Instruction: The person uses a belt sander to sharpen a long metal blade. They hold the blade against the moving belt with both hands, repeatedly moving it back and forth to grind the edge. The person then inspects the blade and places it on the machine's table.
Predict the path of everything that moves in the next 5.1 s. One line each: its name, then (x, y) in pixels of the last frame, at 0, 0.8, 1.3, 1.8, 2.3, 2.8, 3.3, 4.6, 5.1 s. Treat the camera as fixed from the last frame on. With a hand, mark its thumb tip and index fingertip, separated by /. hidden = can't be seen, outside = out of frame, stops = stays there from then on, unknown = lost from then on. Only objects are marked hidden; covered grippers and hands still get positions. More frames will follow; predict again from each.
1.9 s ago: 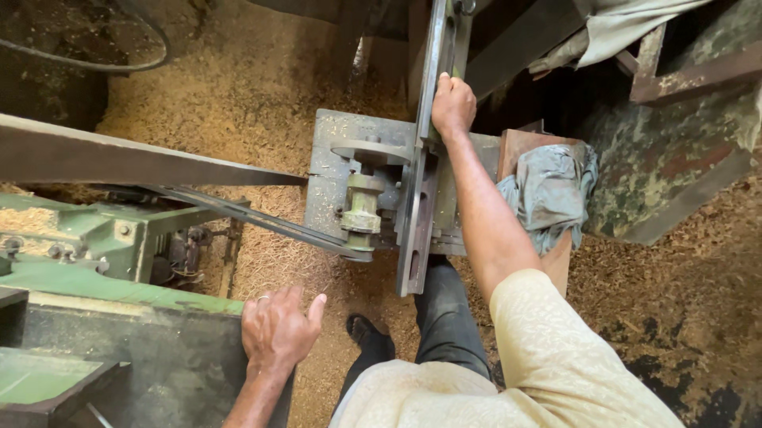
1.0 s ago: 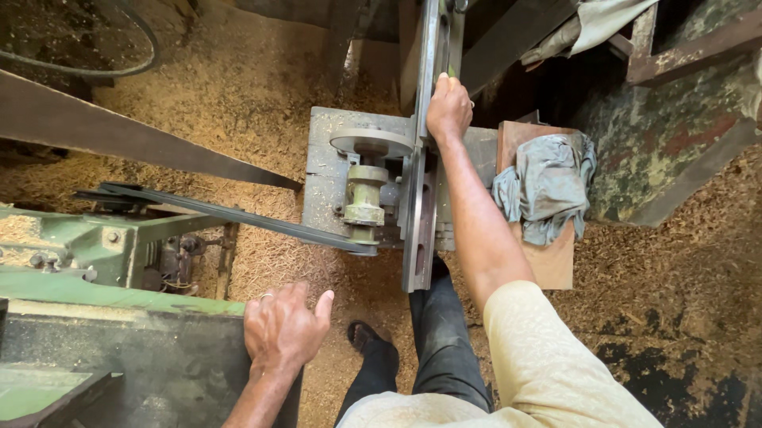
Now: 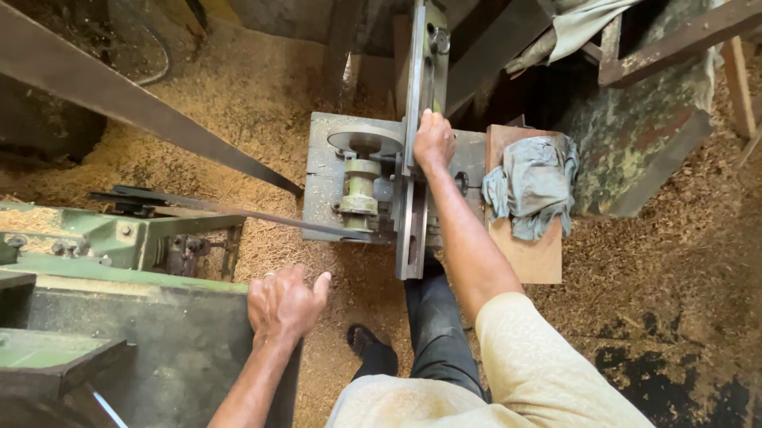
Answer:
long metal sliding carriage with clamped blade: (429, 88) (423, 165) (419, 208) (417, 232) (415, 243) (416, 230) (421, 186) (428, 80) (428, 63)
left hand: (326, 276)/(301, 278) (325, 276)/(300, 284) (326, 277)/(302, 276) (325, 276)/(299, 285) (327, 276)/(300, 279) (326, 273)/(297, 265) (325, 273)/(296, 261) (325, 276)/(299, 274) (325, 276)/(300, 276)
right hand: (427, 105)/(427, 118) (421, 187)/(420, 195) (416, 236)/(414, 242) (412, 264)/(411, 266) (410, 268)/(409, 280) (410, 256)/(411, 269) (415, 208)/(415, 223) (428, 93)/(427, 115) (431, 75)/(430, 98)

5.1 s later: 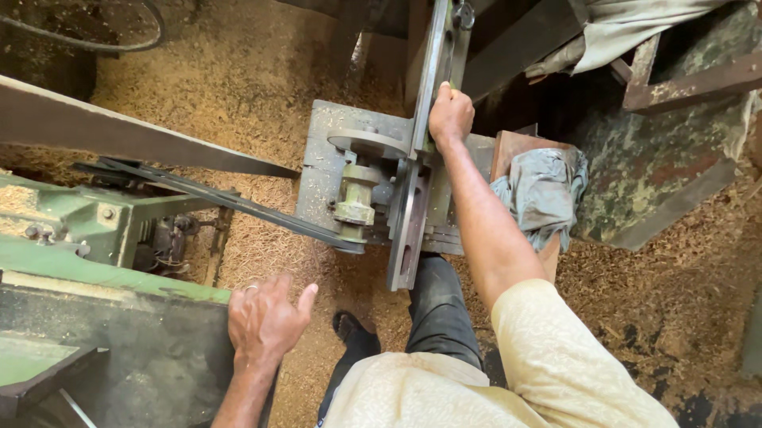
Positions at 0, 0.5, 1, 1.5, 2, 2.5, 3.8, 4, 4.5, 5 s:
long metal sliding carriage with clamped blade: (444, 63) (447, 51) (445, 54) (445, 55) (444, 63) (442, 68) (440, 81) (439, 84) (437, 94) (435, 112)
left hand: (312, 288)/(287, 283) (313, 279)/(285, 275) (320, 265)/(299, 274) (320, 260)/(301, 273) (323, 255)/(307, 267) (322, 257)/(309, 275) (322, 255)/(308, 275) (324, 252)/(308, 268) (322, 251)/(307, 275) (323, 250)/(308, 263)
right hand: (446, 78)/(442, 101) (445, 70)/(443, 93) (448, 74)/(446, 87) (444, 78)/(443, 91) (442, 84)/(441, 95) (440, 90)/(438, 103) (439, 105)/(437, 117) (439, 108)/(436, 120) (437, 119)/(433, 131) (432, 137)/(431, 148)

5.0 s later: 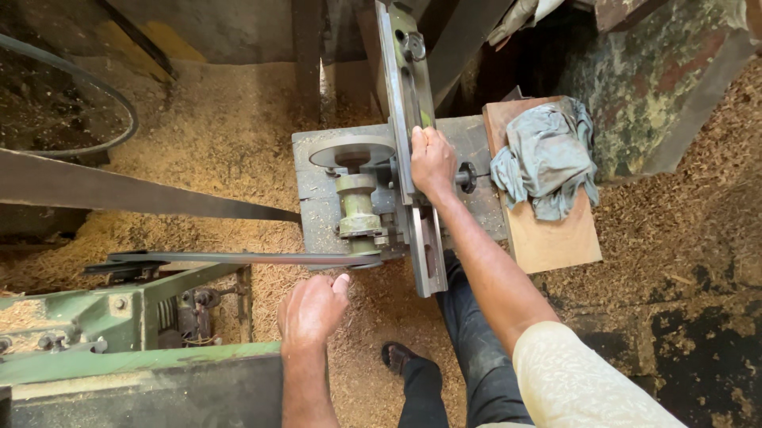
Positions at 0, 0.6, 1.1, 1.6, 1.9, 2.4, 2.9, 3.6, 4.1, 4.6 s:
long metal sliding carriage with clamped blade: (412, 103) (416, 137) (420, 168) (426, 205) (429, 223) (431, 250) (432, 261) (437, 249) (434, 241) (434, 232)
left hand: (342, 277)/(332, 296) (342, 277)/(336, 303) (343, 276)/(334, 290) (344, 277)/(335, 303) (344, 277)/(335, 299) (344, 278)/(333, 307) (338, 271)/(332, 286) (349, 318)/(328, 323) stops
right hand: (418, 129)/(420, 141) (422, 164)/(425, 176) (426, 197)/(428, 207) (432, 238)/(434, 246) (434, 256)/(437, 266) (438, 285)/(441, 293) (430, 295)/(444, 278) (425, 280)/(447, 250) (426, 274)/(449, 246) (425, 268)/(447, 240)

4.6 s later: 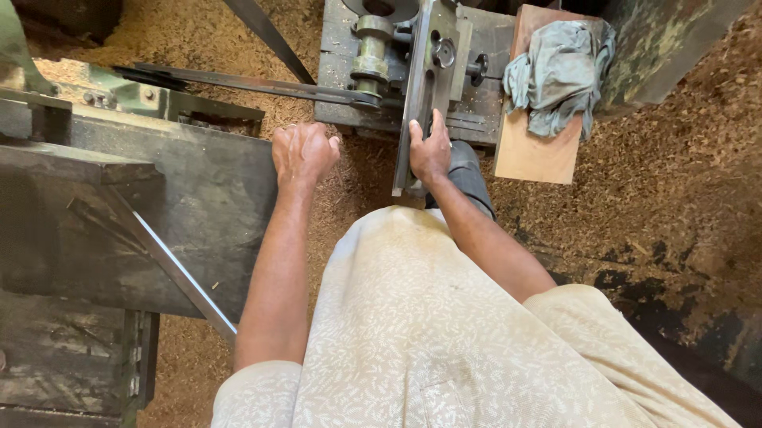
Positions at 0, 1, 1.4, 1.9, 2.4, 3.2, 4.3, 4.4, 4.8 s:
long metal sliding carriage with clamped blade: (429, 93) (434, 57) (436, 42) (440, 21) outside outside outside stops
right hand: (412, 120)/(438, 106) (420, 73)/(446, 62) (421, 59)/(448, 49) (425, 36)/(452, 30) (431, 6)/(455, 2) outside outside (468, 2)/(468, 22) (473, 42)/(467, 54)

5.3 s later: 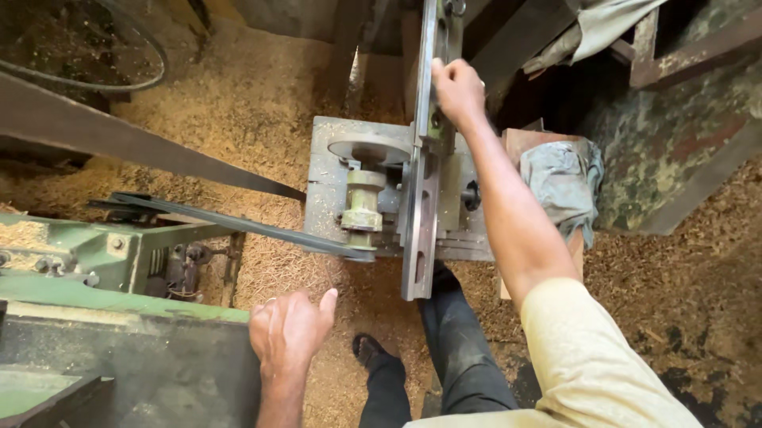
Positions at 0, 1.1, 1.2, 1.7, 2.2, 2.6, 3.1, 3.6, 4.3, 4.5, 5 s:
long metal sliding carriage with clamped blade: (441, 57) (441, 60) (440, 61) (440, 64) (439, 70) (439, 74) (440, 89) (439, 117) (434, 173) (433, 187) (431, 215)
right hand: (440, 66)/(447, 80) (441, 81)/(443, 97) (440, 83)/(442, 99) (441, 87)/(441, 102) (440, 92)/(441, 108) (441, 97)/(442, 112) (439, 113)/(440, 128) (436, 142)/(438, 156) (429, 204)/(432, 213) (427, 218)/(430, 226) (425, 249)/(426, 255)

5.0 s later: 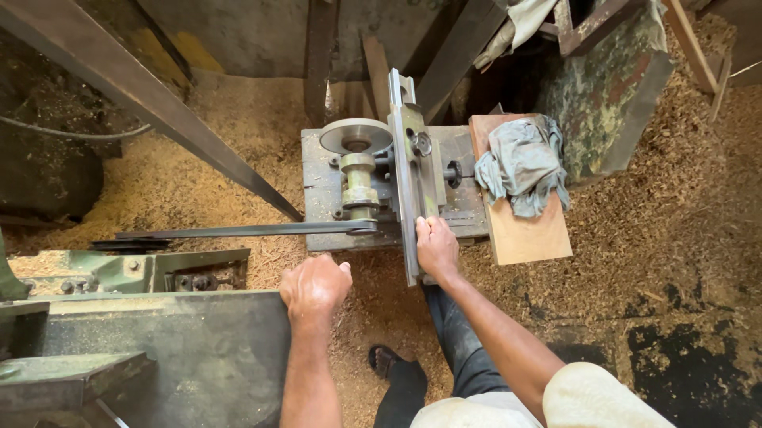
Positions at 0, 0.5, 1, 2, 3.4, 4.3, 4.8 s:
long metal sliding carriage with clamped blade: (420, 195) (420, 216) (422, 229) (416, 236) (359, 280) (414, 221) (422, 221)
left hand: (346, 265)/(329, 278) (346, 266)/(328, 283) (346, 265)/(327, 280) (334, 266)/(324, 271) (393, 228)/(400, 214) (338, 299)/(329, 294) (17, 329)/outside
right hand: (421, 220)/(424, 228) (423, 244)/(426, 251) (424, 256)/(427, 264) (420, 259)/(421, 264) (523, 206)/(508, 204) (416, 260)/(426, 240) (425, 244)/(432, 230)

